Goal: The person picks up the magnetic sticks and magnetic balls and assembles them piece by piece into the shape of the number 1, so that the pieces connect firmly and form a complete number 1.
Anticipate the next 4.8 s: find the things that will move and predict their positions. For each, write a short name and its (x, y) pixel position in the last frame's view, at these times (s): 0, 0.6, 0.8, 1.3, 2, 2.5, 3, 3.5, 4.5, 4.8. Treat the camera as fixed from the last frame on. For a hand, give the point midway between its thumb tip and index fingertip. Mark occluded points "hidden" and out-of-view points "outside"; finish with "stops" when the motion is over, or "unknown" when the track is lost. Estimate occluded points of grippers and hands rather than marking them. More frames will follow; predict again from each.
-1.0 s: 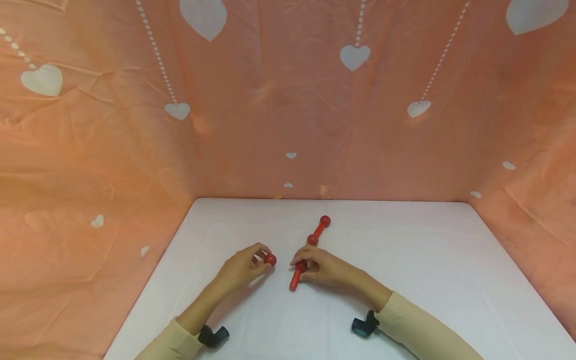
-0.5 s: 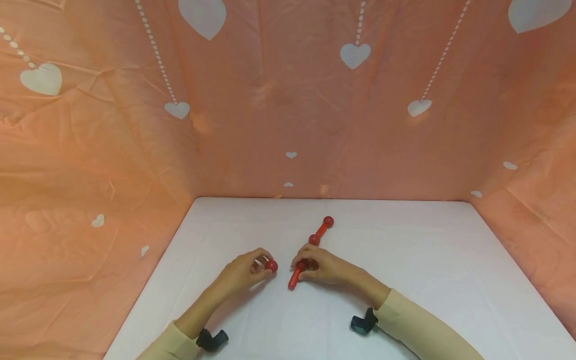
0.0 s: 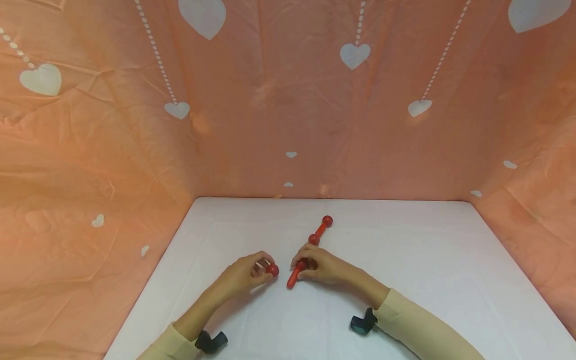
red magnetic ball: (273, 270) (277, 279) (277, 280) (277, 281) (278, 283) (280, 284) (280, 284) (284, 287) (303, 294) (310, 294)
left hand: (269, 273) (273, 282) (274, 284) (274, 284) (276, 287) (278, 287) (278, 287) (282, 290) (299, 296) (306, 295)
right hand: (290, 274) (292, 269) (293, 268) (292, 266) (291, 265) (291, 267) (291, 266) (297, 259) (308, 264) (311, 262)

